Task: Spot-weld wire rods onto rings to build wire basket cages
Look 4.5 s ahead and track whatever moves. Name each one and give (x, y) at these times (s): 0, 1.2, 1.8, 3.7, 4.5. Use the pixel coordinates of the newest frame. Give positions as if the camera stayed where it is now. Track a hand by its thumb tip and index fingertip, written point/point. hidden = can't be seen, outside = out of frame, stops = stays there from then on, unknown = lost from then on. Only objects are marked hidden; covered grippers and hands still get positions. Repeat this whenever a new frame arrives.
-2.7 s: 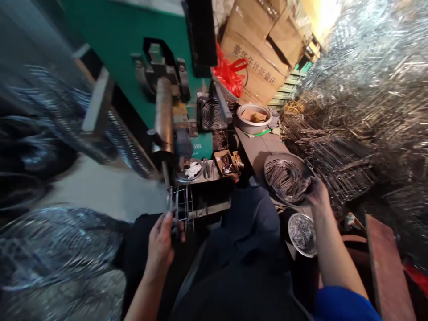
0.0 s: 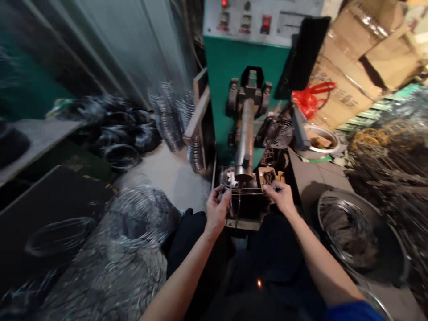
wire basket cage: (233, 198) (227, 206) (226, 215) (234, 204) (231, 215)
bent wire rod: (249, 191) (256, 210) (251, 221) hidden hidden
bent wire rod: hidden (369, 229) (263, 199) (251, 196) (253, 202)
left hand: (228, 191)/(224, 188) (228, 215)/(220, 208) (220, 225)/(216, 217) (226, 203)/(222, 200) (220, 231)/(216, 215)
right hand: (261, 185)/(272, 194) (372, 219)/(368, 223) (294, 196)/(296, 206) (273, 189)/(277, 197) (276, 204)/(280, 214)

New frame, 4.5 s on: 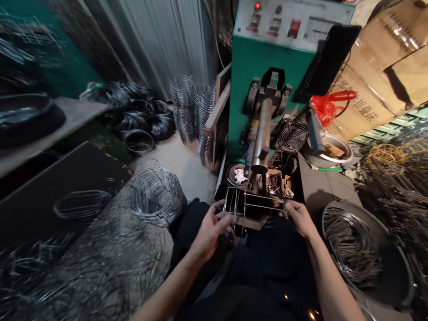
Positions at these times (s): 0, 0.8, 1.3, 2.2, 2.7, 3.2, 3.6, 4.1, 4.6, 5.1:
wire basket cage: (239, 205) (237, 217) (242, 198) (244, 193) (246, 193) (246, 193) (245, 191) (246, 188) (248, 189) (244, 259)
bent wire rod: (261, 198) (258, 212) hidden hidden hidden hidden hidden hidden hidden hidden
left hand: (230, 215)/(226, 203) (230, 227)/(228, 216) (236, 208)/(232, 193) (239, 199)/(235, 186) (239, 200)/(235, 188) (238, 194)/(234, 183) (238, 193)/(233, 184) (239, 190)/(234, 180) (240, 190)/(235, 182) (228, 236)/(226, 222)
right hand: (284, 202)/(286, 214) (274, 213)/(277, 221) (273, 191)/(282, 200) (274, 182)/(283, 191) (273, 192)/(279, 202) (273, 188)/(279, 199) (273, 188)/(278, 197) (273, 184)/(279, 194) (279, 184)/(281, 189) (270, 223)/(270, 228)

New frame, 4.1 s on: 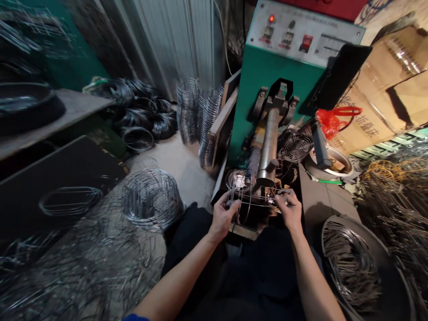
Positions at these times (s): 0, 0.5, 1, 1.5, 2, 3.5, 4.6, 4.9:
wire basket cage: (247, 198) (250, 199) (242, 277) (252, 276) (244, 268) (251, 266) (249, 230) (241, 222)
left hand: (241, 200)/(235, 189) (243, 200)/(237, 190) (226, 250)/(225, 233) (247, 221)/(252, 216) (240, 208)/(243, 206) (238, 197)/(240, 201) (244, 254)/(232, 230) (238, 246)/(225, 225)
right hand: (276, 196)/(282, 207) (282, 196)/(284, 201) (271, 238)/(270, 243) (276, 229)/(270, 222) (263, 213)/(259, 208) (263, 200)/(259, 202) outside outside

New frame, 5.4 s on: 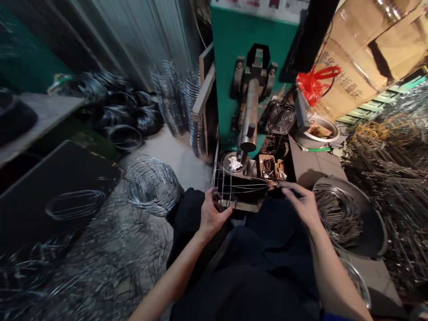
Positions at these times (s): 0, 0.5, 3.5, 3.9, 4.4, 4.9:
wire basket cage: (233, 187) (227, 180) (235, 209) (229, 190) (227, 182) (223, 175)
small metal piece: (278, 185) (246, 171) hidden hidden hidden hidden
left hand: (232, 204)/(218, 190) (226, 196)/(212, 183) (225, 210)/(224, 208) (216, 189)/(216, 192) (209, 178)/(211, 179) (206, 171)/(209, 173)
right hand: (286, 191)/(281, 187) (249, 178)/(242, 175) unknown

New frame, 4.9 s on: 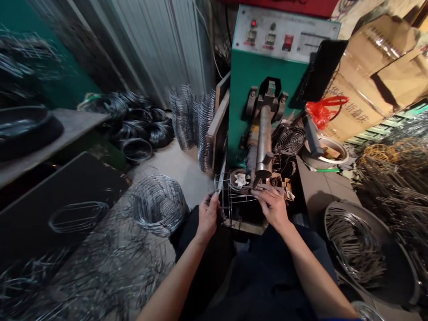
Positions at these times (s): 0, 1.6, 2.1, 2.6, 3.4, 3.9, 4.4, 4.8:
wire basket cage: hidden hidden hidden hidden (237, 211) (237, 204) (241, 204) (242, 202)
bent wire rod: hidden hidden hidden (398, 256) (269, 212) (259, 205) (260, 200) (261, 198)
left hand: (218, 193)/(219, 194) (123, 215)/(93, 231) unknown
right hand: (257, 196)/(250, 193) (360, 247)/(359, 241) (350, 238)/(352, 246) (397, 242)/(390, 245) (292, 214)/(302, 229) (282, 202)/(291, 214) (278, 197)/(287, 207) (278, 194)/(287, 204)

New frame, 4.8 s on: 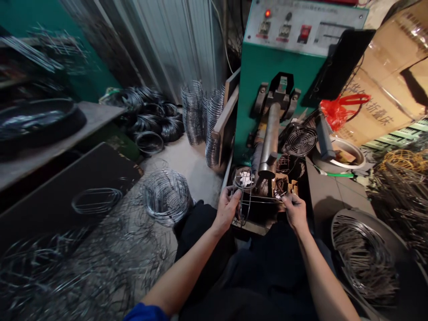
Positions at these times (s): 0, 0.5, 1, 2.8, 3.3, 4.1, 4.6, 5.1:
wire basket cage: (243, 202) (247, 196) (247, 191) (243, 204) (245, 209) (244, 199) (248, 199) (249, 200)
bent wire rod: (263, 199) (266, 197) (267, 195) (266, 214) (268, 219) hidden hidden hidden
bent wire rod: hidden hidden hidden hidden (272, 205) (263, 196) stops
left hand: (241, 191)/(238, 190) (245, 185)/(241, 185) (246, 181)/(242, 181) (240, 205)/(233, 201) (239, 208)/(235, 206) (239, 200)/(236, 199) (241, 197)/(238, 198) (242, 194)/(240, 194)

